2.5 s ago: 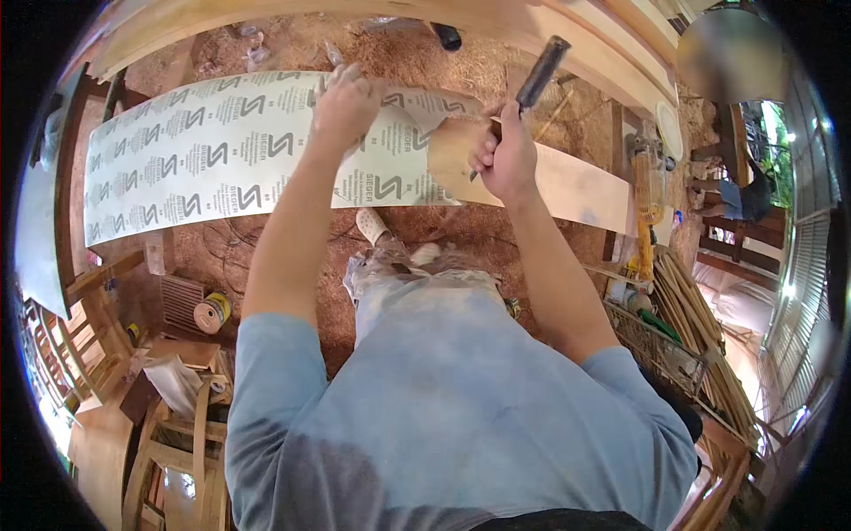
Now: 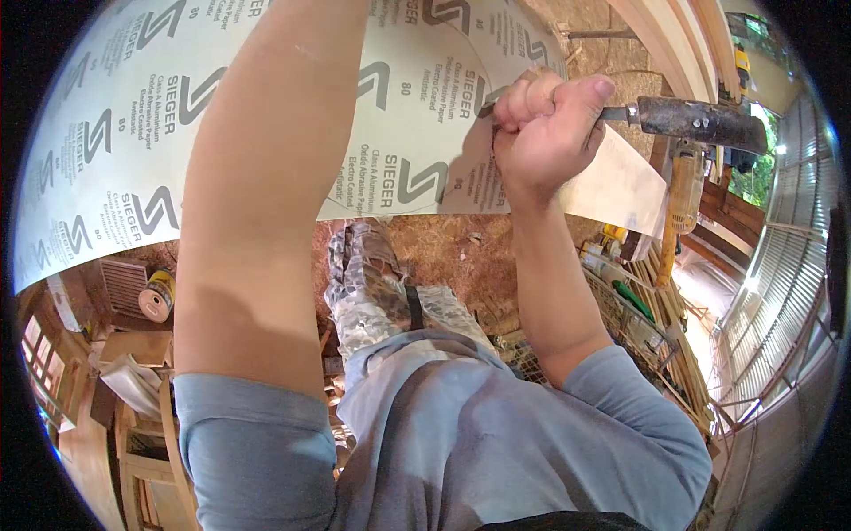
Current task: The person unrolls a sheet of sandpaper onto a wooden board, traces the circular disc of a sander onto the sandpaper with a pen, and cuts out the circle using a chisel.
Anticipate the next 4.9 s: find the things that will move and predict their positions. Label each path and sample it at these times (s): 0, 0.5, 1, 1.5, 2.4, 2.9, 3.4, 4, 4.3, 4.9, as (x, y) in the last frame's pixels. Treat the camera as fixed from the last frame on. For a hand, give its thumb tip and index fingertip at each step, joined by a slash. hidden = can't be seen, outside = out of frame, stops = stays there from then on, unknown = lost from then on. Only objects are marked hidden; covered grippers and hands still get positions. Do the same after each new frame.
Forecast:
long sandpaper sheet with white printed backing: hidden hidden hidden (207, 72) (214, 69) (167, 79) (151, 86) stops
chisel with dark handle: hidden hidden hidden (552, 71) (547, 59) (529, 47) (554, 45) (580, 46) (542, 44) (530, 46)

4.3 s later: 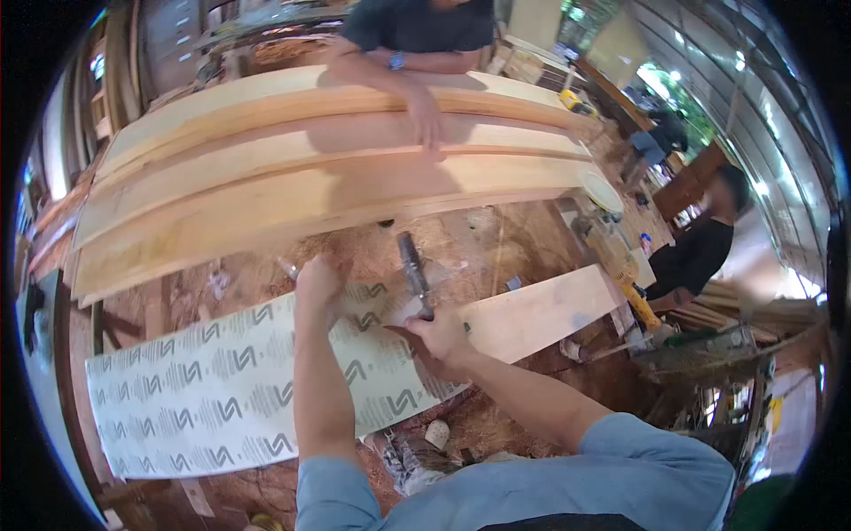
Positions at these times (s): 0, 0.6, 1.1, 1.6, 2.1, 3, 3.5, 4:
long sandpaper sheet with white printed backing: (259, 385) (255, 385) (209, 416) (79, 348) (139, 95) (249, 326) (293, 344) (283, 360)
chisel with dark handle: (423, 295) (419, 301) (402, 307) (393, 262) (434, 288) (434, 339) (436, 399) (423, 275)
left hand: (348, 259)/(329, 266) (146, 442)/(145, 452) (112, 441)/(106, 430) unknown
right hand: (410, 315)/(413, 319) (406, 321)/(407, 320) (386, 323)/(383, 316) (361, 270)/(337, 262) (392, 306)/(371, 291) (413, 366)/(405, 360) (438, 401)/(444, 422) (414, 287)/(402, 300)

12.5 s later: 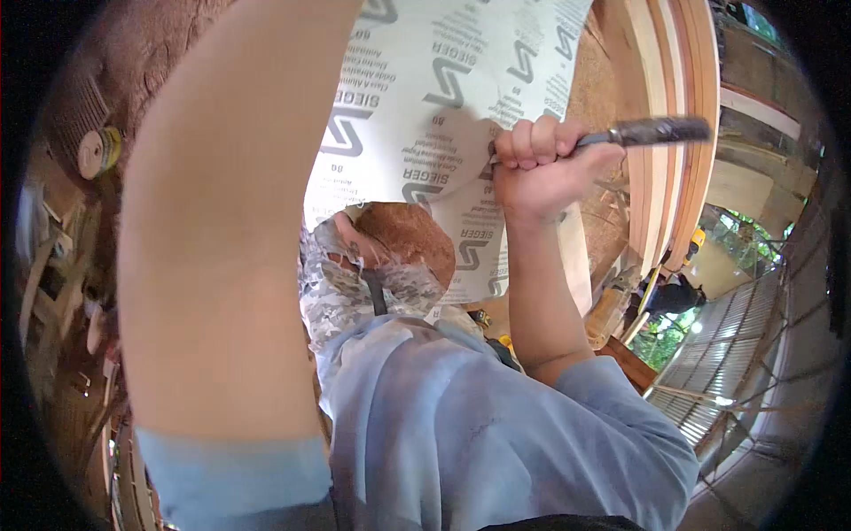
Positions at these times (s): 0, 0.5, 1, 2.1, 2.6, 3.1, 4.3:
long sandpaper sheet with white printed backing: hidden (523, 31) outside outside outside (769, 173) (624, 97)
chisel with dark handle: hidden (610, 175) (666, 171) hidden hidden (818, 220) (660, 255)

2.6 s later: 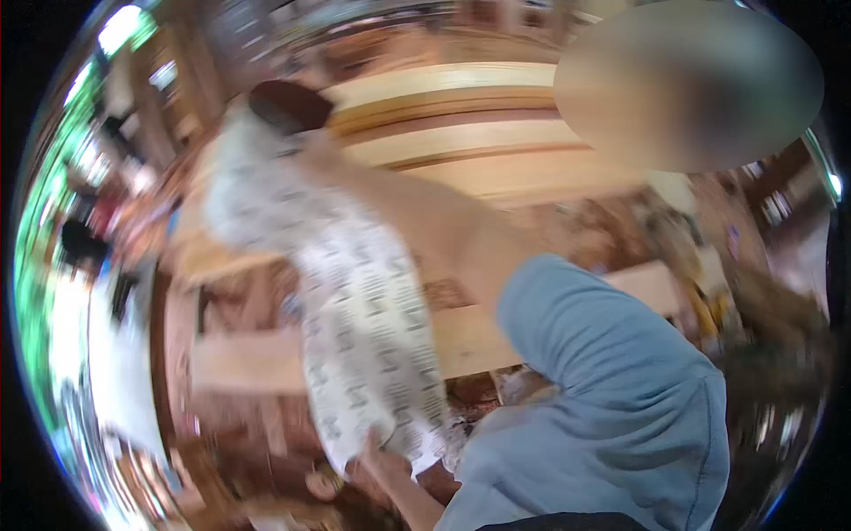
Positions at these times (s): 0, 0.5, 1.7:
long sandpaper sheet with white printed backing: (348, 285) (455, 205) (443, 264)
chisel with dark handle: (393, 81) (525, 4) (563, 269)
left hand: (374, 429)/(371, 422) (355, 387)/(352, 373) (375, 389)/(361, 379)
right hand: (278, 156)/(291, 148) (509, 17)/(511, 23) (558, 270)/(545, 283)

